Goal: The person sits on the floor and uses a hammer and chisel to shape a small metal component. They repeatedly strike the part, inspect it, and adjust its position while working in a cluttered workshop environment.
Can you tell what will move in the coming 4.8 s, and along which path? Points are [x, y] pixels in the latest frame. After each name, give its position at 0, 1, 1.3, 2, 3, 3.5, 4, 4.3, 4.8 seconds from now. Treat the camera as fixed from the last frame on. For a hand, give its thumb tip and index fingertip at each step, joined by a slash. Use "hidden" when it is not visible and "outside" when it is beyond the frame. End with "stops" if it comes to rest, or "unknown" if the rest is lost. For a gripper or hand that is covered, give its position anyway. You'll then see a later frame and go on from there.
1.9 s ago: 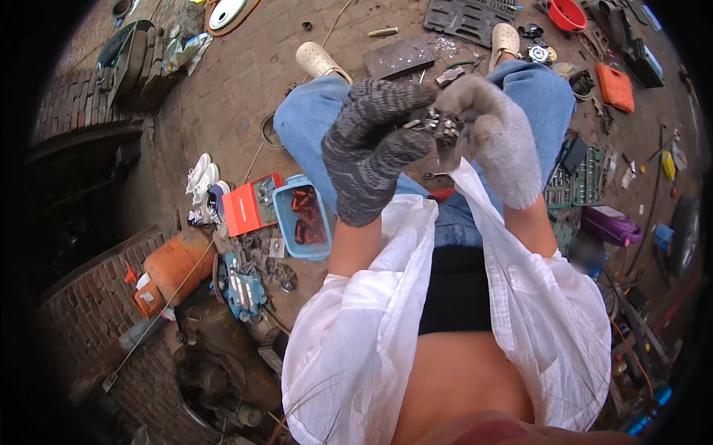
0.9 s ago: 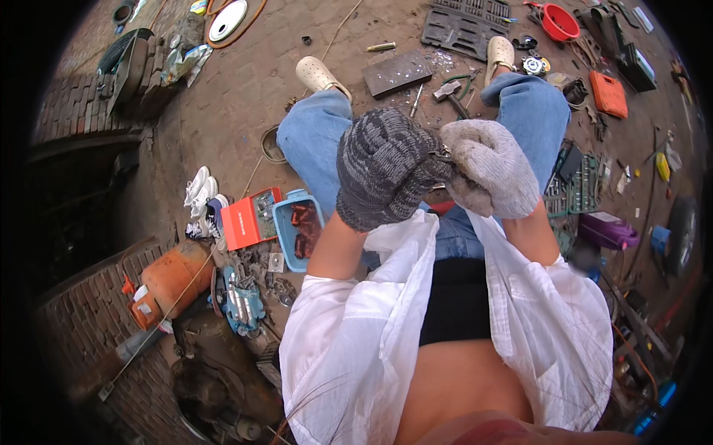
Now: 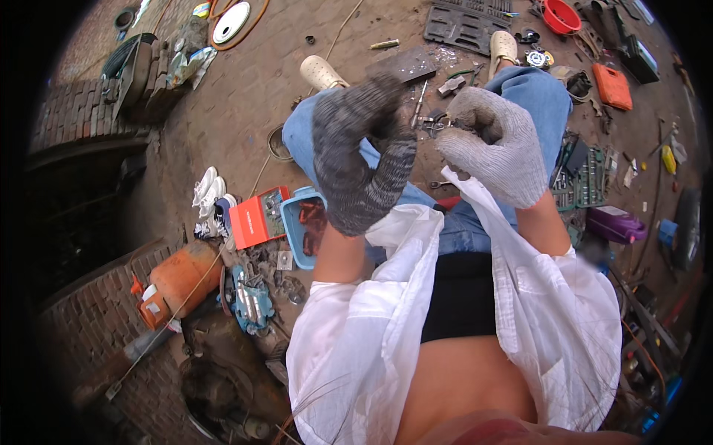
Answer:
small dark metal component: [435, 121] [444, 148] [444, 150] [436, 133] [447, 144] [450, 121] [507, 87] [471, 105] [477, 111]
left hand: [408, 132]/[394, 96] [431, 168]/[429, 137] [432, 172]/[427, 138] [423, 159]/[425, 134] [435, 158]/[435, 126] [430, 148]/[429, 128] [402, 130]/[397, 118] [419, 126]/[415, 113] [416, 123]/[414, 103]
right hand: [438, 139]/[449, 134] [442, 172]/[458, 161] [441, 179]/[456, 151] [434, 156]/[444, 132] [450, 123]/[447, 128] [446, 94]/[443, 113] [514, 60]/[506, 100] [470, 102]/[463, 97] [476, 92]/[461, 108]

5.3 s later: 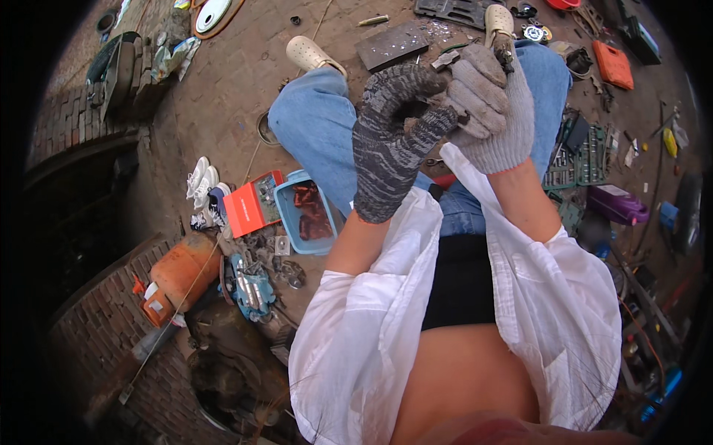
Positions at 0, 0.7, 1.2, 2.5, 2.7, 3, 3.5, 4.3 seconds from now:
small dark metal component: [461, 116] [484, 81] [449, 88] [439, 91] [438, 79] [431, 81] [440, 97] [434, 90]
left hand: [444, 115]/[431, 85] [426, 110]/[421, 83] [424, 94]/[411, 73] [438, 117]/[415, 70] [433, 115]/[391, 59] [426, 105]/[403, 76] [419, 106]/[414, 82] [409, 88]/[416, 87]
right hand: [499, 45]/[504, 81] [491, 71]/[469, 74] [441, 102]/[438, 80] [455, 92]/[453, 53] [455, 90]/[457, 55] [449, 93]/[446, 62] [450, 82]/[437, 82] [451, 79]/[442, 71]

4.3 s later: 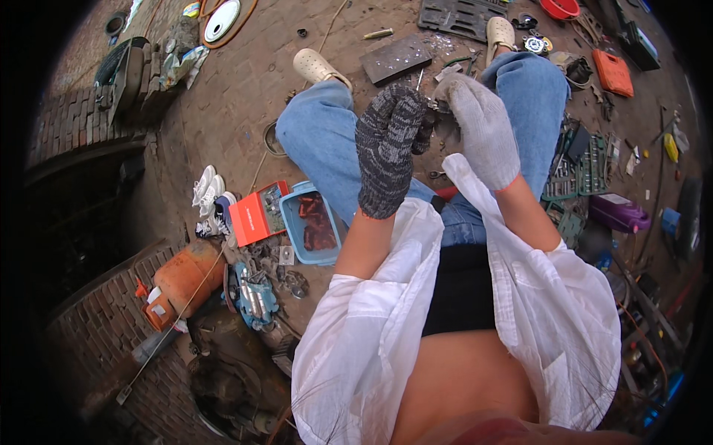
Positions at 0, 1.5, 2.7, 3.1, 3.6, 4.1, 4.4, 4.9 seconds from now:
left hand: [411, 103]/[417, 102] [426, 119]/[420, 99] [426, 128]/[420, 111] [420, 127]/[407, 109] [423, 121]/[408, 99] [429, 131]/[419, 116] [420, 124]/[406, 110] [419, 128]/[402, 107]
right hand: [451, 93]/[442, 86] [437, 129]/[431, 102] [440, 108]/[431, 88] [446, 105]/[436, 94] [448, 102]/[439, 99] [449, 125]/[441, 105] [455, 115]/[447, 94] [447, 113]/[441, 114]

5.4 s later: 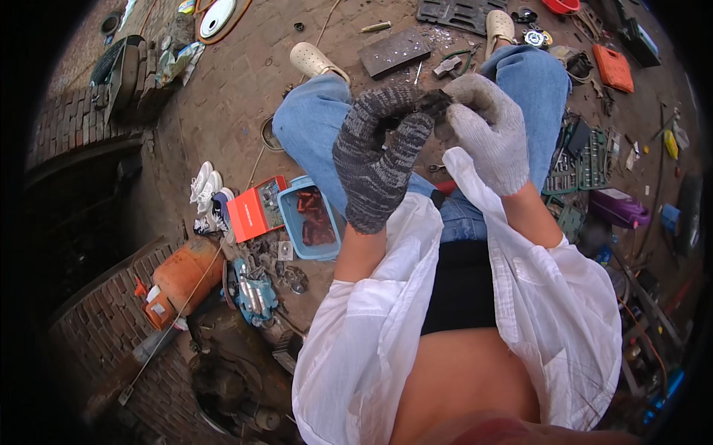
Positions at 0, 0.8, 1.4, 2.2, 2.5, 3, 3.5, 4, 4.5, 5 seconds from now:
small dark metal component: [435, 103] [432, 127] [413, 83] [385, 38] [371, 35] [371, 35] [371, 35] [371, 35] [369, 20] [366, 4]
steel hammer with dark handle: [450, 68] [450, 68] [450, 68] [460, 84] [451, 71] [384, 2] [405, 62] [400, 55] [416, 55] [416, 58]
left hand: [422, 123]/[407, 100] [408, 123]/[415, 109] [415, 117]/[414, 110] [391, 67]/[386, 65] [391, 75]/[386, 71] [381, 90]/[379, 92] [376, 89]/[375, 91] [393, 39]/[391, 36] [396, 36]/[397, 33] [391, 28]/[385, 29]
right hand: [448, 114]/[442, 105] [429, 137]/[440, 122] [430, 107]/[432, 112] [467, 108]/[479, 109] [461, 91]/[474, 102] [407, 21]/[411, 42] [417, 78]/[432, 94] [415, 76]/[426, 95] [431, 79]/[428, 101] [424, 86]/[428, 96]

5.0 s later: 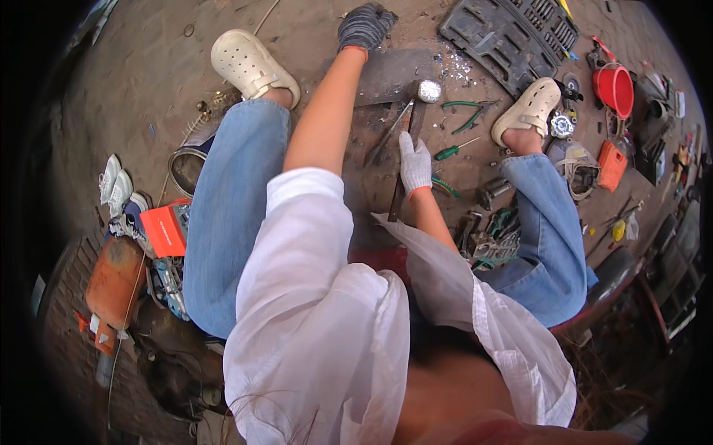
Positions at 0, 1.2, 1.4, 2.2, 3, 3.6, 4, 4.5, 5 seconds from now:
small dark metal component: [391, 17] [290, 120] [290, 120] [290, 120] [290, 120] hidden hidden hidden [321, 85]
steel hammer with dark handle: [417, 118] [419, 98] [387, 93] [416, 88] [414, 87] [411, 124] stops
left hand: [395, 20]/[384, 15] [324, 103]/[320, 99] [319, 94]/[314, 91] [330, 98]/[326, 96] [331, 97]/[328, 95] [338, 79]/[322, 68] [318, 84]/[317, 78] [320, 89]/[311, 79] [336, 76]/[334, 78]
right hand: [404, 135]/[403, 140] [401, 116]/[405, 126] [384, 104]/[390, 122] [418, 99]/[411, 119] [388, 108]/[399, 119] [409, 138]/[407, 160] stops

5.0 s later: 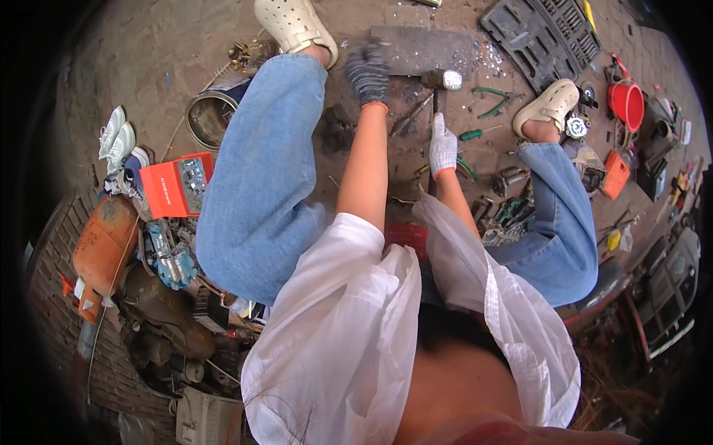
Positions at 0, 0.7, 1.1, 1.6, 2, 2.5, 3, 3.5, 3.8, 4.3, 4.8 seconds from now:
small dark metal component: [379, 43] [400, 59] [402, 64] [402, 64] [402, 64] [402, 64] hidden hidden hidden [454, 102] [514, 228]
steel hammer with dark handle: [439, 101] [465, 64] [458, 86] [446, 60] [429, 92] [491, 89] [429, 78] [464, 130] [435, 141] stops
left hand: [374, 45]/[370, 49] [397, 58]/[390, 46] [370, 57]/[365, 46] [344, 60]/[344, 59] [351, 60]/[348, 57] [349, 65]/[345, 62] [352, 66]/[347, 63] [390, 118]/[381, 115] [379, 107]/[369, 105] [454, 118]/[457, 108] [511, 292]/[517, 268]
right hand: [436, 116]/[431, 136] [462, 88]/[451, 100] [448, 102]/[442, 114] [452, 78]/[438, 103] [431, 102]/[427, 120] [465, 104]/[455, 112] [433, 90]/[431, 111] [455, 144]/[463, 154] [442, 150]/[442, 151] [479, 125]/[476, 114] [517, 302]/[537, 277]

